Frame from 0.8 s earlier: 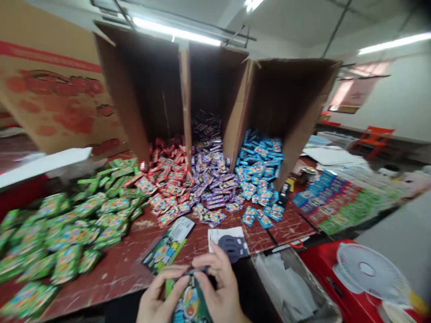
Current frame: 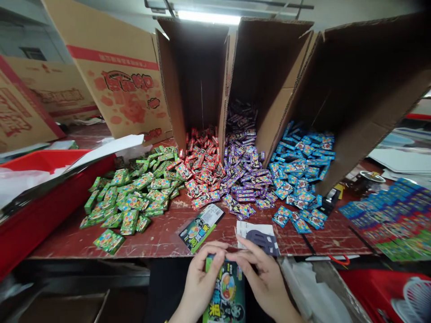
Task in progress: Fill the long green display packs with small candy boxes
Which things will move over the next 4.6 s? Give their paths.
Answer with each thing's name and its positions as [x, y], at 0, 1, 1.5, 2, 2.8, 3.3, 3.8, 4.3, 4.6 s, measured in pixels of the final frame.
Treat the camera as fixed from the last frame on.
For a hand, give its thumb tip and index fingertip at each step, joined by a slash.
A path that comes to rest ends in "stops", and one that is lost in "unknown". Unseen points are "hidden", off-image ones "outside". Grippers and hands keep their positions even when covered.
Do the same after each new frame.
long green display pack: [226, 290] [228, 287] [337, 202] [365, 217] hidden hidden hidden hidden hidden
long green display pack: [201, 228] [201, 228] [201, 228] [203, 223] [198, 258] [216, 280] [231, 286] [237, 274] [235, 282]
right hand: [239, 257]/[236, 236] [227, 249]/[226, 244] [345, 222]/[339, 207] [343, 217]/[339, 208] [200, 233]/[200, 235] [207, 260]/[213, 263] [228, 260]/[234, 273] [251, 240]/[250, 248] [236, 255]/[230, 246]

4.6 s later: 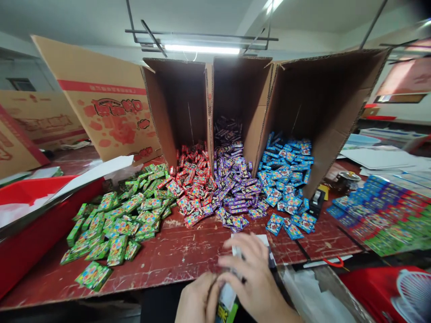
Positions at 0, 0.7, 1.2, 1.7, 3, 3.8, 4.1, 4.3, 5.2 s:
long green display pack: [228, 301] [218, 279] [214, 285] [216, 281] [236, 299] [229, 298] [228, 298] [213, 289] [209, 290]
small blue candy box: [275, 224] [275, 224] [275, 224] hidden [241, 252] [240, 244] hidden hidden hidden
small purple candy box: hidden hidden hidden hidden [235, 221] [235, 221] [235, 221] [231, 222] [206, 238]
left hand: [218, 282]/[221, 293] [204, 252]/[205, 247] [197, 262]/[198, 257] [209, 261]/[211, 253] [226, 266]/[236, 271] [222, 266]/[232, 269] [220, 267]/[229, 265] [200, 259]/[207, 255] [194, 266]/[203, 260]
right hand: [228, 271]/[221, 262] [224, 281]/[222, 262] [228, 279]/[224, 264] unknown

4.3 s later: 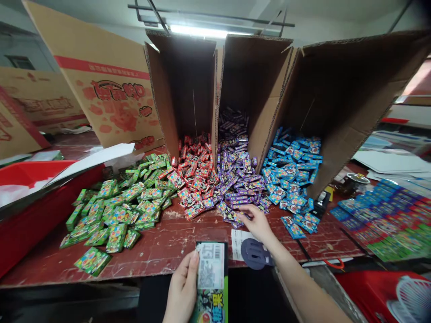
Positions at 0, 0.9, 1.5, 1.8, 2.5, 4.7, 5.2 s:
long green display pack: [212, 285] [208, 287] [208, 289] [208, 285] [185, 280] hidden [172, 279]
small purple candy box: [233, 218] [207, 235] [206, 232] hidden hidden hidden hidden
small red candy box: hidden [189, 213] [189, 213] [189, 213] [201, 220] hidden hidden
small green candy box: hidden hidden hidden hidden hidden [137, 219] [162, 216]
left hand: [200, 255]/[207, 250] [193, 261]/[203, 256] [196, 262]/[206, 256] [195, 263]/[206, 258] [170, 262]/[181, 258] unknown
right hand: [236, 219]/[235, 214] [211, 230]/[209, 221] [211, 237]/[209, 231] [210, 252]/[211, 254] [202, 212]/[210, 206] [139, 221]/[149, 215] [158, 218]/[164, 219]

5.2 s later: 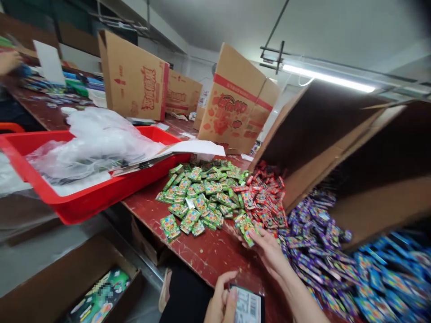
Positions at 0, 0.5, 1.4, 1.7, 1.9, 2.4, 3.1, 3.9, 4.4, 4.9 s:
long green display pack: [247, 307] outside outside outside outside outside outside outside outside outside
small green candy box: [248, 229] [322, 317] hidden hidden hidden hidden hidden hidden hidden hidden
left hand: [236, 288]/[237, 275] outside/[284, 308] outside outside outside unknown
right hand: [249, 230]/[245, 232] [332, 320]/[314, 288] outside outside outside outside [322, 312]/[315, 291] [318, 311]/[307, 286] [327, 310]/[323, 287] outside/[348, 317]

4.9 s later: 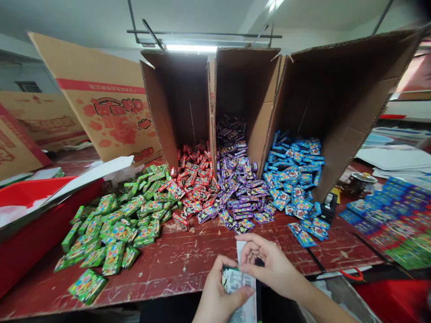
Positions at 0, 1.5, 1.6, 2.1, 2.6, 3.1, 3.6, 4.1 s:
long green display pack: [240, 296] [222, 300] [230, 319] outside outside outside outside outside
left hand: [251, 289]/[236, 270] [220, 279]/[213, 267] [234, 296]/[221, 276] [237, 312]/[216, 280] [226, 291]/[216, 290] [217, 289]/[218, 282] [226, 287]/[227, 291] [239, 293]/[224, 283]
right hand: [243, 268]/[236, 241] [257, 313]/[263, 266] [259, 299]/[268, 260] [241, 289]/[246, 247] [248, 295]/[254, 266] [235, 289]/[241, 251] [243, 289]/[246, 257] [232, 271]/[237, 275]

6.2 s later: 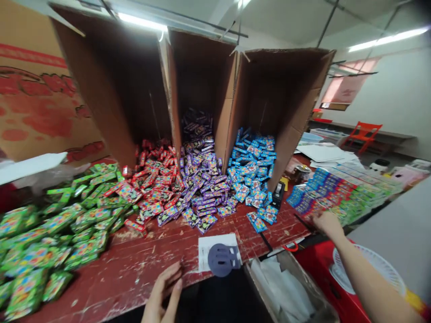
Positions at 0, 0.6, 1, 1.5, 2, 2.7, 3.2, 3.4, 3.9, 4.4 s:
round slotted gray plastic piece: [223, 259] [217, 260] [233, 235] [236, 230] [236, 240] stops
white sticker sheet: [218, 251] [218, 251] [219, 256] [204, 257] [192, 283] [183, 299] [185, 320] outside [178, 322] [190, 315]
right hand: [308, 215]/[308, 220] [224, 282]/[214, 245] [233, 241]/[236, 232] [231, 234]/[234, 237] [215, 262]/[214, 270] [212, 272]/[212, 286] [214, 272]/[219, 281] [208, 272]/[215, 255] [202, 267]/[209, 269] [206, 272]/[210, 270]

